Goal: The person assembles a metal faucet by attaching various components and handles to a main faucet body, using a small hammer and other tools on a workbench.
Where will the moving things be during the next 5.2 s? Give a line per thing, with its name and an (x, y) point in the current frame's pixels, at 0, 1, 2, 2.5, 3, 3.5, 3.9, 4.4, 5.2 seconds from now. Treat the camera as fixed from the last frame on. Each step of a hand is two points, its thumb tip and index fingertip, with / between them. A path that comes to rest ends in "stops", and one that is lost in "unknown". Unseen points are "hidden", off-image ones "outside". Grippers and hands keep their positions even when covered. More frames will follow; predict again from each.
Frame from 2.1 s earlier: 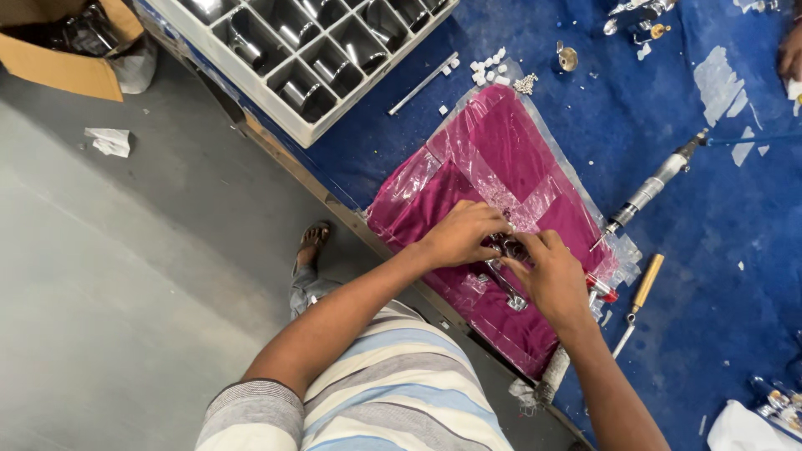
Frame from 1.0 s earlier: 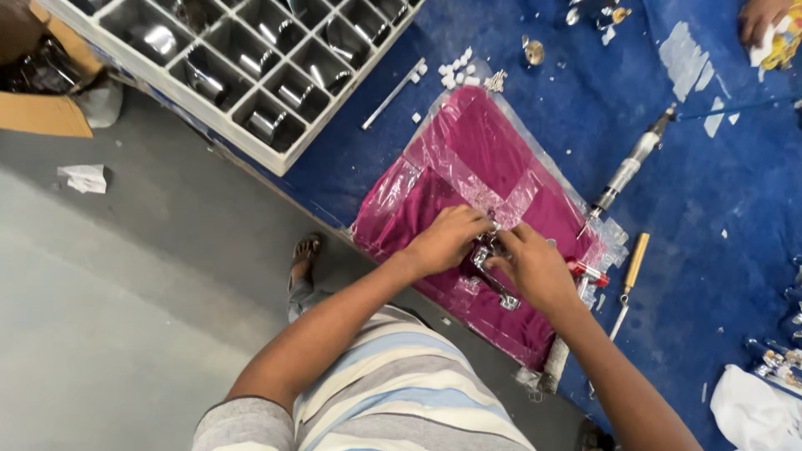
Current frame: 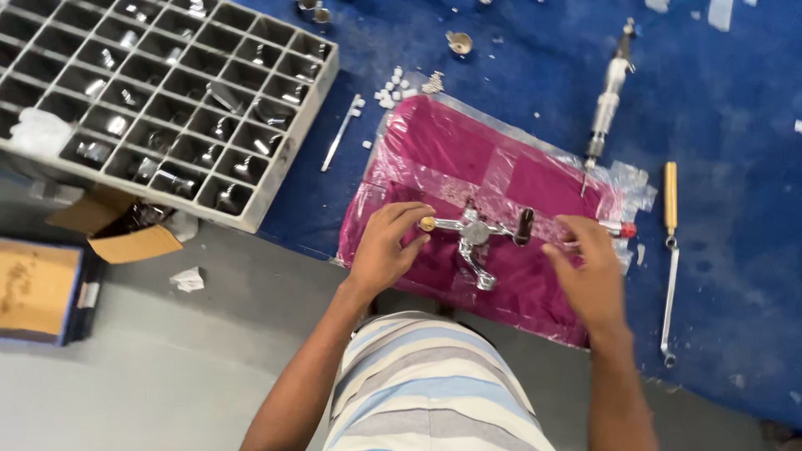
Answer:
chrome faucet body: (474, 234) (460, 250) (484, 246) (512, 297) (519, 307) (523, 321) (529, 321) (558, 287) (448, 251)
chrome lever handle: (524, 227) (505, 248) (476, 213) (492, 268) (501, 279) (516, 289) (524, 289) (629, 272) (483, 214)
pneumatic screwdriver: (608, 103) (608, 103) (672, 313) (631, 322) (646, 318) (625, 318) (605, 326) (679, 341) (597, 180)
left hand: (428, 242)/(432, 213) (454, 261)/(479, 224) (473, 265)/(496, 222) (485, 315)/(514, 265) (495, 322)/(527, 270) (500, 326)/(526, 285) (506, 326)/(533, 287) (561, 340)/(569, 271) (475, 268)/(453, 231)
right hand: (546, 251)/(561, 217) (542, 226)/(566, 201) (759, 325)/(739, 346) (737, 358)/(732, 364) (748, 339)/(731, 354) (713, 330)/(700, 343) (690, 342)/(686, 356) (782, 352)/(765, 378) (610, 159)/(605, 162)

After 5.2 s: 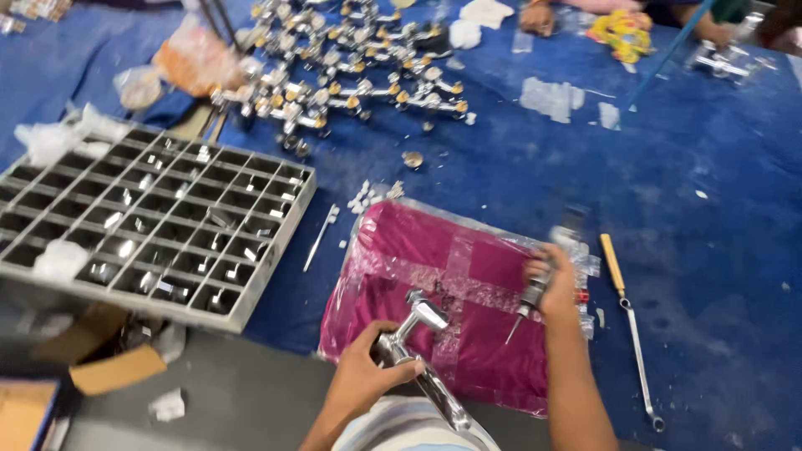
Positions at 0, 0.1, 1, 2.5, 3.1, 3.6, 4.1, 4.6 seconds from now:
chrome faucet body: (400, 352) (402, 345) (460, 301) (459, 287) stops
chrome lever handle: (429, 312) (428, 306) (503, 302) (501, 286) stops
pneumatic screwdriver: (546, 269) (522, 237) (545, 193) stops
chrome lever handle: hidden hidden hidden hidden (326, 329) (420, 337) (378, 331) (417, 349)
small white plastic insert: hidden hidden hidden (388, 304) (387, 326) (471, 299) hidden hidden
left hand: (418, 369)/(399, 331) (421, 358)/(405, 332) (461, 308)/(451, 279) (239, 215)/(250, 212) (315, 321)/(321, 314) (415, 344)/(423, 323) (373, 337)/(383, 319) (411, 352)/(419, 332)
right hand: (552, 249)/(550, 253) (522, 235)/(521, 232) (476, 369)/(480, 351) (383, 310)/(387, 300) (388, 326)/(385, 314) (477, 301)/(480, 285) (794, 303)/outside (503, 244)/(493, 224)

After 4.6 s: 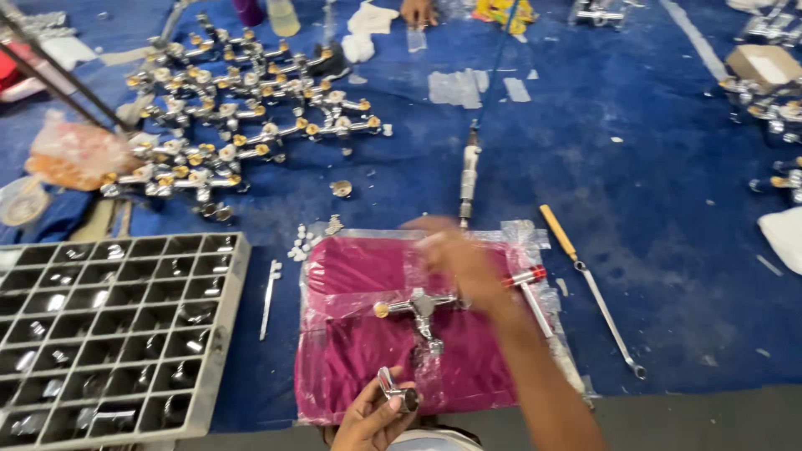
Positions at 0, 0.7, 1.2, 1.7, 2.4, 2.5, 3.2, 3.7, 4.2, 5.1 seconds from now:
chrome lever handle: (399, 393) (280, 337) (209, 341) (234, 355) (255, 363) (256, 365) (266, 368) (274, 369) (318, 376) (304, 381)
left hand: (391, 401)/(395, 373) (278, 335)/(312, 307) (222, 345)/(262, 314) (238, 357)/(279, 333) (257, 366)/(291, 346) (259, 368)/(293, 348) (267, 369)/(301, 355) (277, 369)/(309, 360) (323, 381)/(343, 367) (322, 396)/(310, 376)
right hand: (438, 258)/(423, 240) (339, 379)/(340, 356) (234, 370)/(226, 349) (237, 374)/(231, 354) (258, 376)/(261, 356) (262, 376)/(264, 358) (270, 382)/(273, 366) (281, 383)/(280, 366) (336, 385)/(332, 375) (501, 321)/(505, 315)

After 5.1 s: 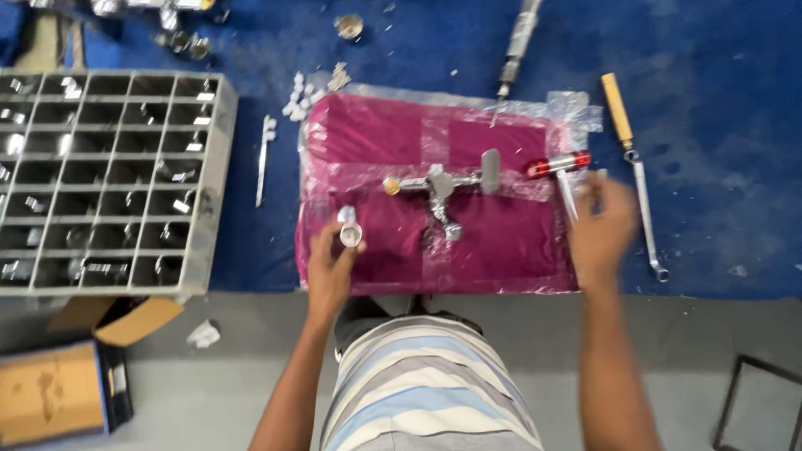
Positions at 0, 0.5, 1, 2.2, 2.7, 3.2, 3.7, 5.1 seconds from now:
chrome lever handle: (490, 172) (490, 172) (490, 172) (490, 172) (490, 172) (490, 172) (490, 172) (493, 153)
chrome lever handle: (350, 229) (316, 210) (263, 201) (324, 205) (320, 208) (321, 208) (340, 231) (368, 176)
thin steel rod: (262, 162) (262, 162) hidden (351, 202) (351, 204) (551, 245) hidden (667, 185)
steel ring wrench: (645, 214) (675, 202) (623, 172) stops
left hand: (364, 245)/(351, 224) (333, 224)/(312, 199) (267, 177)/(259, 169) (329, 221)/(323, 197) (328, 221)/(321, 197) (331, 226)/(320, 202) (355, 249)/(337, 229) (379, 188)/(372, 163)
right hand: (575, 191)/(580, 185) (657, 158)/(660, 159) (290, 185)/(265, 148) (317, 202)/(320, 197) (317, 203)/(322, 200) (514, 227)/(537, 224) (587, 201)/(588, 176) (382, 188)/(369, 163)

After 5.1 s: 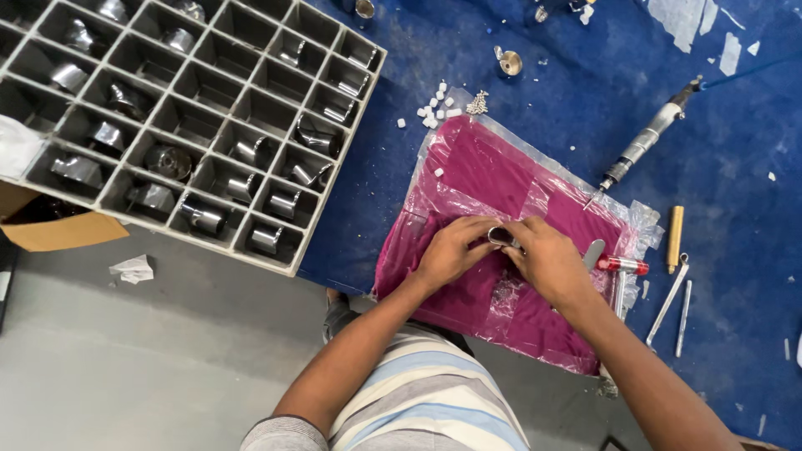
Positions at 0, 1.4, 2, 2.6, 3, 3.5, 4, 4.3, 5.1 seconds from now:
chrome faucet body: hidden (576, 263) (579, 279) (605, 288) (626, 295) (568, 283) (559, 269) (559, 265) (567, 267)
chrome lever handle: (593, 254) (593, 262) (607, 280) (621, 286) (634, 287) (600, 268) stops
chrome lever handle: (500, 237) (496, 239) (502, 239) (519, 245) (521, 242) (516, 272) (528, 290) (512, 277) (505, 269)
left hand: (493, 247)/(499, 222) (488, 244)/(495, 224) (498, 231)/(502, 241) (515, 236)/(519, 228) (517, 244)/(520, 229) (485, 275)/(500, 258) (492, 280)/(504, 260) stops
right hand: (505, 253)/(503, 224) (498, 253)/(503, 220) (556, 299)/(572, 267) (558, 299)/(573, 269) (566, 301)/(583, 277) (495, 269)/(522, 262) (513, 292)/(530, 268) (497, 286)/(517, 266) (493, 288)/(513, 269)

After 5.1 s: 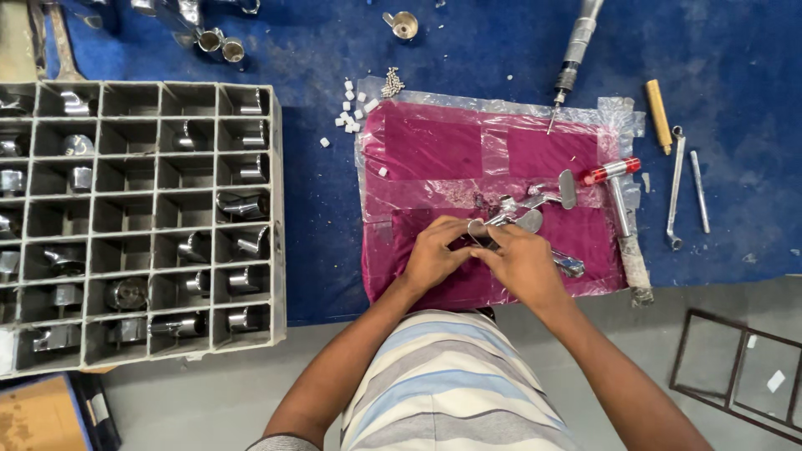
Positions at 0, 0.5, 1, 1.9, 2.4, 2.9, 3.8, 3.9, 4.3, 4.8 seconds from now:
chrome faucet body: (520, 218) (521, 215) (537, 233) (510, 248) (483, 240) (483, 240) (498, 229) (492, 227) (491, 224) (489, 219)
chrome lever handle: (566, 189) (564, 193) (571, 206) hidden hidden (581, 179) (567, 194) (565, 192) (567, 193) (571, 195)
chrome lever handle: (479, 232) (478, 230) (488, 234) (496, 163) hidden hidden (410, 114) stops
chrome lever handle: (233, 50) (233, 50) (233, 50) (233, 50) (233, 50) (294, 62) (505, 238) (501, 227) (488, 234) (481, 241)
left hand: (474, 251)/(477, 226) (474, 250)/(471, 229) (471, 252)/(473, 228) (479, 239)/(477, 216) (441, 255)/(435, 236) (434, 245)/(432, 239) (480, 242)/(480, 217) stops
right hand: (476, 255)/(487, 228) (468, 237)/(480, 239) (465, 242)/(488, 238) (478, 166)/(499, 158) (325, 77)/(323, 51) (304, 78)/(297, 49) (505, 245)/(502, 222) (503, 239)/(503, 216) (495, 245)/(486, 216) (495, 248)/(480, 222)

